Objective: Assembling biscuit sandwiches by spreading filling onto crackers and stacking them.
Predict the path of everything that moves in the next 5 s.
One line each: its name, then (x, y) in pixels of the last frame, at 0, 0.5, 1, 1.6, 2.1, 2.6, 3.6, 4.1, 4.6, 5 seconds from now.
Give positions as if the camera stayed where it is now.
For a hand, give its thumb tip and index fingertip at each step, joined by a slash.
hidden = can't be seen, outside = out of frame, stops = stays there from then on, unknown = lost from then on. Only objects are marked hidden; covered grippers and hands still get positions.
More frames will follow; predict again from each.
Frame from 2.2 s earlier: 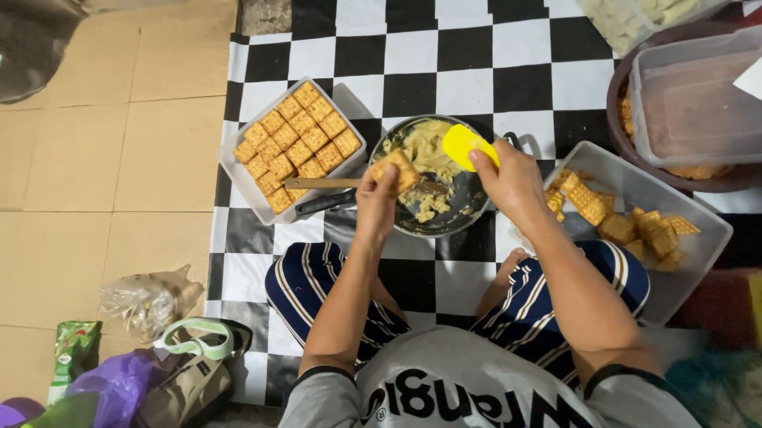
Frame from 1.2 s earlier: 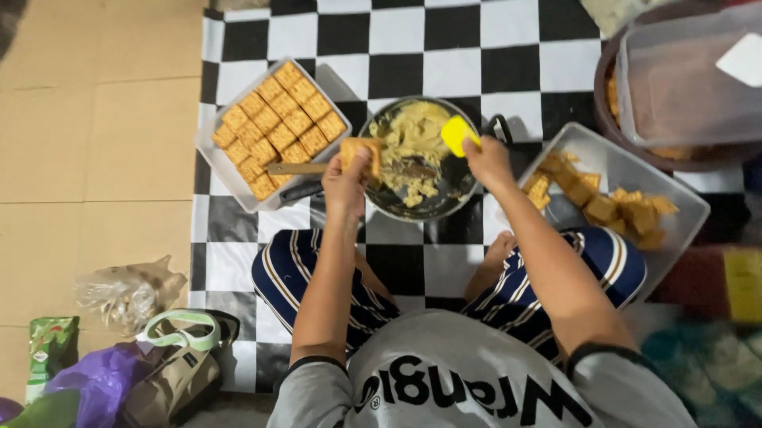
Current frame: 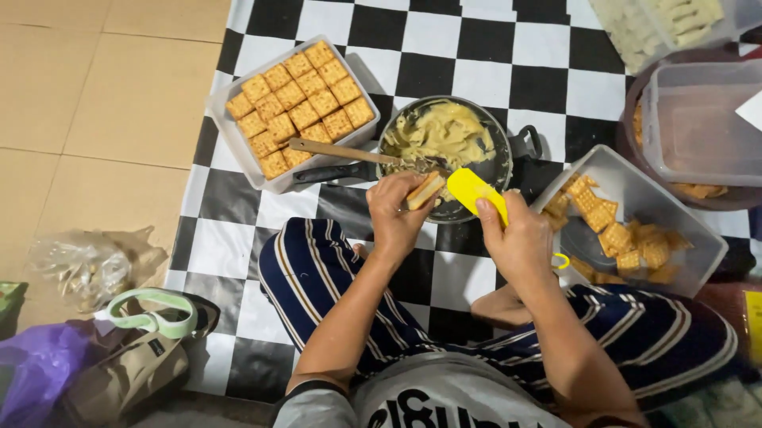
yellow spatula: (483, 200) (454, 212) (479, 195) (493, 204) (517, 182) (476, 196) (508, 208) (478, 195) (494, 185) (521, 175)
filled cracker sandwich: (425, 190) (420, 193) (435, 198) (445, 177) (459, 181) (439, 192) (431, 188) (434, 191) (444, 192) (407, 174)
left hand: (440, 194)/(426, 183) (428, 196)/(422, 187) (438, 203)/(434, 192) (456, 178)/(434, 172) (461, 194)/(449, 174) (450, 200)/(444, 185) (447, 197)/(421, 174) (445, 199)/(438, 183) (451, 200)/(442, 182) (397, 168)/(408, 165)
right hand: (480, 201)/(500, 212) (450, 220)/(471, 217) (476, 201)/(498, 203) (497, 204)/(504, 215) (518, 183)/(528, 195) (474, 199)/(492, 205) (507, 208)/(519, 219) (477, 196)/(494, 207) (496, 189)/(509, 199) (524, 178)/(535, 187)

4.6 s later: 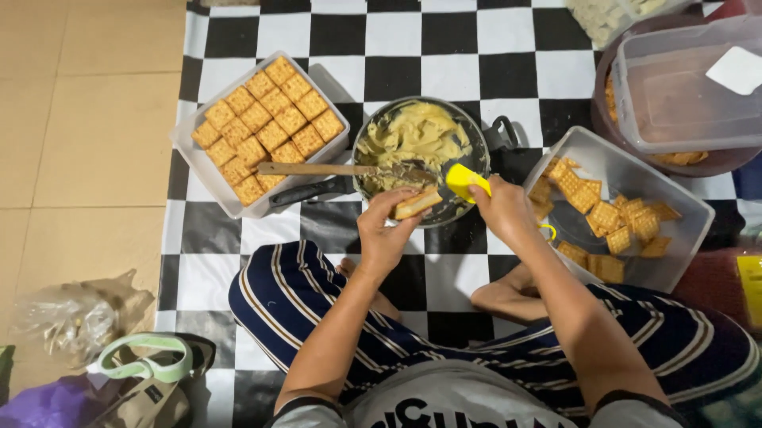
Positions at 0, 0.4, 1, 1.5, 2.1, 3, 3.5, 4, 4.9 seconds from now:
yellow spatula: (472, 184) (498, 170) (526, 147) (533, 146) (541, 155) (666, 84) (736, 173) (728, 196) (659, 120)
filled cracker sandwich: (417, 203) (379, 187) (222, 171) (263, 182) (264, 171) (251, 181) stops
left hand: (426, 209)/(414, 193) (369, 182)/(380, 176) (219, 164)/(215, 167) (270, 170)/(261, 182) (266, 165)/(263, 168) (248, 138)/(235, 116) (539, 188)/(543, 182) (552, 205)/(546, 204) (543, 176)/(534, 167)
right hand: (474, 188)/(488, 196) (501, 174)/(514, 181) (532, 167)/(551, 177) (543, 164)/(552, 155) (555, 169)/(555, 171) (657, 120)/(658, 100) (724, 205)/(749, 186) (731, 224)/(744, 201) (641, 143)/(656, 141)

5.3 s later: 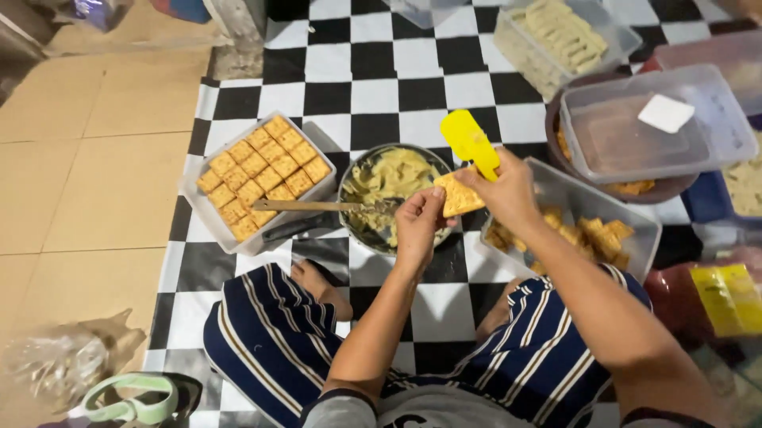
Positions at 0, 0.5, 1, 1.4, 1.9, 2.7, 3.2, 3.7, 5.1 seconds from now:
yellow spatula: (475, 146) (425, 146) (424, 180) (417, 222) (427, 218) (388, 238) (379, 234) (376, 232) (435, 180)
square cracker: (460, 193) (403, 192) (347, 184) (355, 185) (364, 187) (346, 185) (343, 186) (343, 187) (414, 172)
left hand: (440, 190)/(445, 192) (383, 190)/(390, 195) (338, 191)/(337, 188) (349, 188)/(350, 185) (355, 189)/(357, 188) (338, 189)/(338, 186) (334, 191)/(336, 188) (333, 190)/(334, 185) (418, 195)/(412, 162)
right hand: (456, 172)/(478, 171) (420, 165)/(434, 155) (406, 198)/(403, 200) (410, 230)/(413, 231) (433, 220)/(435, 220) (387, 239)/(395, 241) (376, 235)/(386, 239) (375, 230)/(385, 234) (451, 206)/(447, 197)

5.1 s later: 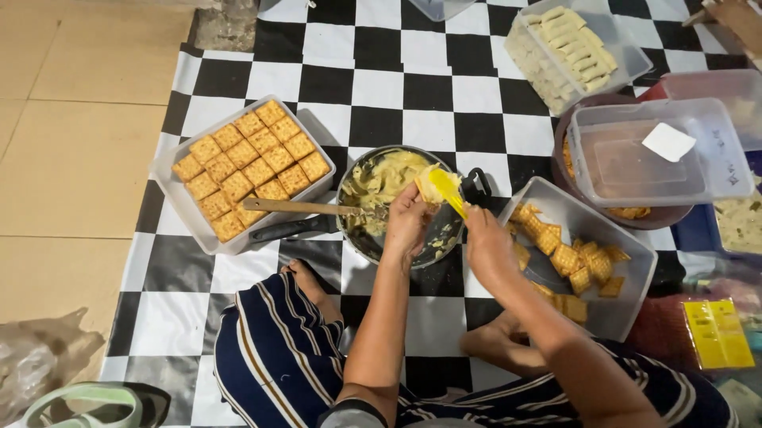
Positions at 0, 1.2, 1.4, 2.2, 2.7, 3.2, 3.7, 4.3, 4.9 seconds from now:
yellow spatula: (452, 195) (471, 174) (458, 197) (475, 180) (455, 182) (450, 198) (478, 176) (446, 241) (446, 241)
square cracker: (431, 184) (430, 177) (425, 171) (426, 178) (436, 191) (422, 175) (407, 166) (423, 186) (463, 196)
left hand: (434, 210)/(429, 172) (429, 201)/(412, 162) (421, 198)/(404, 159) (416, 202)/(407, 160) (419, 209)/(416, 171) (414, 202)/(402, 163) (399, 197)/(382, 155) (402, 188)/(399, 166) (441, 194)/(449, 186)
right hand: (468, 224)/(465, 215) (489, 196)/(490, 191) (479, 211)/(477, 207) (477, 208)/(478, 198) (482, 191)/(477, 185) (476, 210)/(471, 207) (466, 217)/(470, 207) (517, 232)/(517, 231) (532, 255)/(531, 254)

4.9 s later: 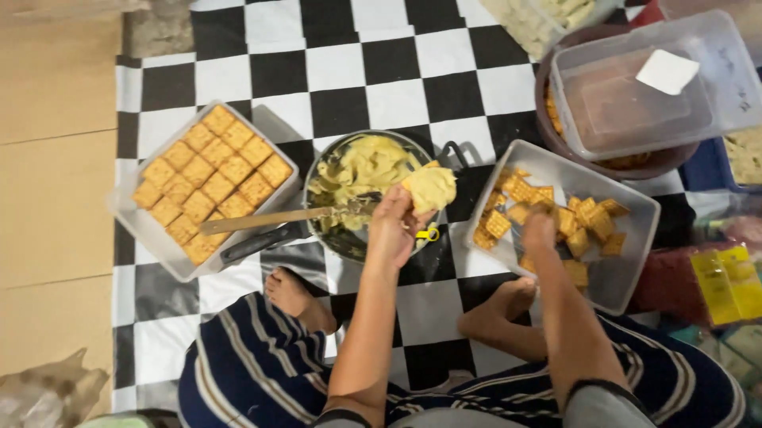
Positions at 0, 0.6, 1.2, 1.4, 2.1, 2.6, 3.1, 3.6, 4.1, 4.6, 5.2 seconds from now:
yellow spatula: (419, 234) (419, 234) (419, 234) (419, 234) (419, 234) (419, 234) (419, 234) (419, 234) (419, 234) (405, 228) (436, 191)
square cracker: (429, 189) (415, 196) (425, 208) (431, 211) (444, 221) (441, 227) (443, 228) (438, 227) (367, 205) (354, 208) (365, 196)
square cracker: hidden (446, 198) (434, 218) (436, 227) (447, 230) (442, 235) (444, 237) (440, 236) (370, 210) (356, 209) (371, 199)
left hand: (404, 191)/(413, 179) (377, 190)/(406, 184) (438, 233)/(420, 199) (447, 242)/(426, 202) (456, 245)/(441, 214) (452, 241)/(436, 217) (453, 241)/(437, 220) (448, 240)/(433, 220) (375, 210)/(366, 204) (371, 205)/(358, 205) (378, 204)/(356, 192)
right hand: (528, 222)/(527, 221) (463, 203)/(471, 193) (444, 239)/(454, 192) (445, 246)/(456, 199) (448, 245)/(458, 208) (440, 246)/(451, 216) (439, 247)/(449, 220) (435, 248)/(446, 220) (407, 212)/(404, 195) (402, 227)/(406, 224) (448, 212)/(446, 203)

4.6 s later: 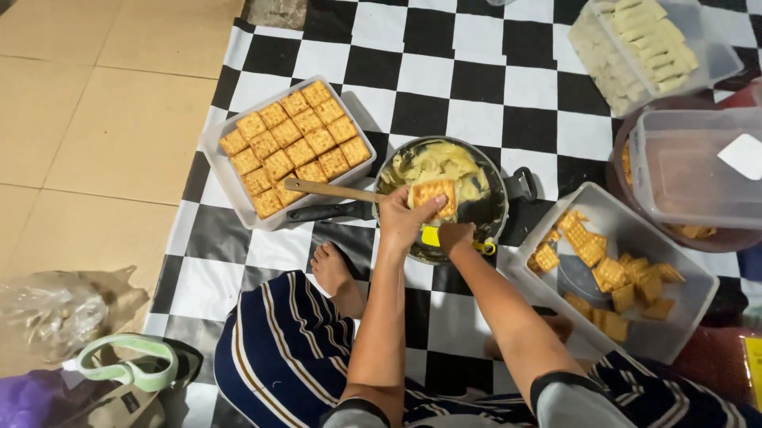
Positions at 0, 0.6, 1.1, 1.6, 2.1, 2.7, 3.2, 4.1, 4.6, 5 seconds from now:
yellow spatula: (448, 239) (504, 208) (508, 218) (501, 211) (488, 212) (493, 208) (504, 196) (498, 197) (502, 196) (495, 199)
square cracker: (432, 197) (446, 189) (434, 198) (446, 198) (443, 208) (444, 207) (452, 200) (446, 201) stops
square cracker: (433, 199) (451, 193) (434, 198) (450, 202) (446, 212) (447, 211) (454, 204) (448, 205) stops
left hand: (450, 197)/(435, 196) (456, 199)/(438, 183) (451, 198)/(434, 195) (454, 205)/(445, 189) (456, 212)/(450, 192) (457, 212)/(450, 193) (458, 215)/(450, 195) (451, 208)/(444, 194) stops
right hand: (447, 236)/(449, 235) (509, 227)/(508, 219) (500, 240)/(513, 208) (491, 210)/(501, 219) (477, 211)/(492, 215) (480, 209)/(494, 215) (491, 199)/(505, 201) (484, 199)/(495, 202) stops

